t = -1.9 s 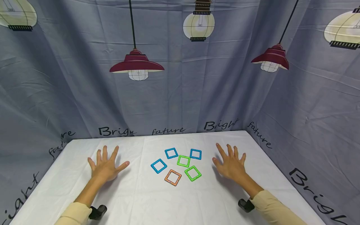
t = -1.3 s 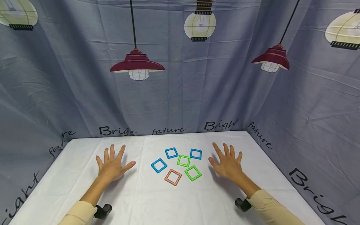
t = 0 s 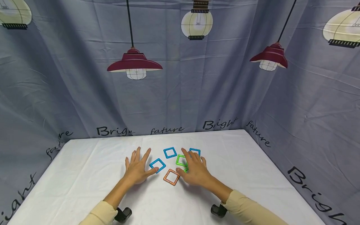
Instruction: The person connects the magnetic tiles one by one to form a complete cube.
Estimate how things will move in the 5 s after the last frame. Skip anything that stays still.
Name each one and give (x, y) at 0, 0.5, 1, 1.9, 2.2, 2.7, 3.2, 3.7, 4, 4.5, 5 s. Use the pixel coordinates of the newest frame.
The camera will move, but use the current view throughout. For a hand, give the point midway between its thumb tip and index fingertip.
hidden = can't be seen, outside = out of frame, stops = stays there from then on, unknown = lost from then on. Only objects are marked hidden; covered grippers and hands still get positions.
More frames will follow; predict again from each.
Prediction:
blue square magnetic tile: (157, 166) (157, 166) (157, 166) (155, 170) (155, 173) (155, 173) (155, 174) (155, 174) (155, 173) (158, 171) (159, 170)
right hand: (184, 159) (178, 167) (177, 178) (178, 178) (177, 176) (174, 175) stops

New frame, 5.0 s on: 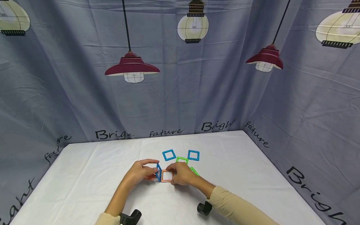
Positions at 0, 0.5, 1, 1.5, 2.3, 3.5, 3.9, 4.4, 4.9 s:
blue square magnetic tile: (169, 155) (169, 155) (169, 155) (169, 155) (169, 155) (168, 155) (165, 160) (164, 163) (163, 164)
right hand: (173, 177) (173, 177) (170, 177) (169, 177) (170, 172) (175, 153) (172, 159) (170, 163) (170, 163)

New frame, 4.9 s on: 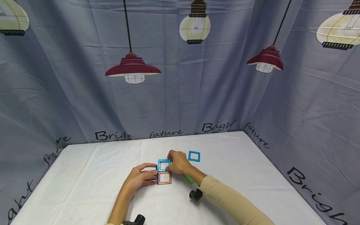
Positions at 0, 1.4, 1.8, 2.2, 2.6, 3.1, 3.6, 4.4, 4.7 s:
right hand: (171, 164) (174, 163) (174, 164) (175, 163) (183, 160) (195, 166) (199, 174) (198, 177) (197, 177)

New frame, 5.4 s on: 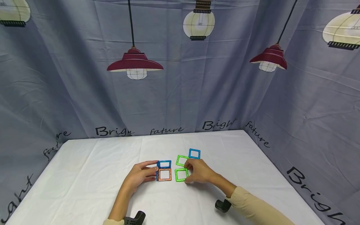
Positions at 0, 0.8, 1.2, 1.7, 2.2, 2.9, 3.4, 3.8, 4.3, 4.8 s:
green square magnetic tile: (182, 175) (178, 175) (178, 174) (178, 174) (178, 173) (174, 171) stops
right hand: (189, 176) (186, 175) (186, 175) (186, 174) (185, 173) (177, 168) (174, 168) (174, 168) (174, 169) (176, 170)

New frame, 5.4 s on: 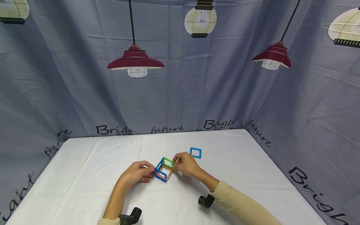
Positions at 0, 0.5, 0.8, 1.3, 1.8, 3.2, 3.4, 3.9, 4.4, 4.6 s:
left hand: (159, 169) (161, 166) (162, 160) (166, 164) stops
right hand: (177, 167) (174, 162) (174, 160) (175, 161) (175, 160) (174, 159) (177, 158) (190, 160) (189, 163) (188, 165)

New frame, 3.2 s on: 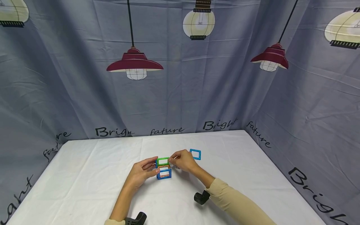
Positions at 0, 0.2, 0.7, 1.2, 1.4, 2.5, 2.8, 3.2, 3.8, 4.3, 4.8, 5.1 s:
green square magnetic tile: hidden hidden (183, 161) (182, 163) (181, 166) (176, 169) (176, 169) (177, 170) (177, 168) (175, 167) (172, 167) (171, 167)
right hand: (173, 160) (176, 159) (190, 161) (189, 164) (188, 167) (185, 170) (185, 170) (185, 170) (185, 169) (183, 165) (178, 164) (176, 164)

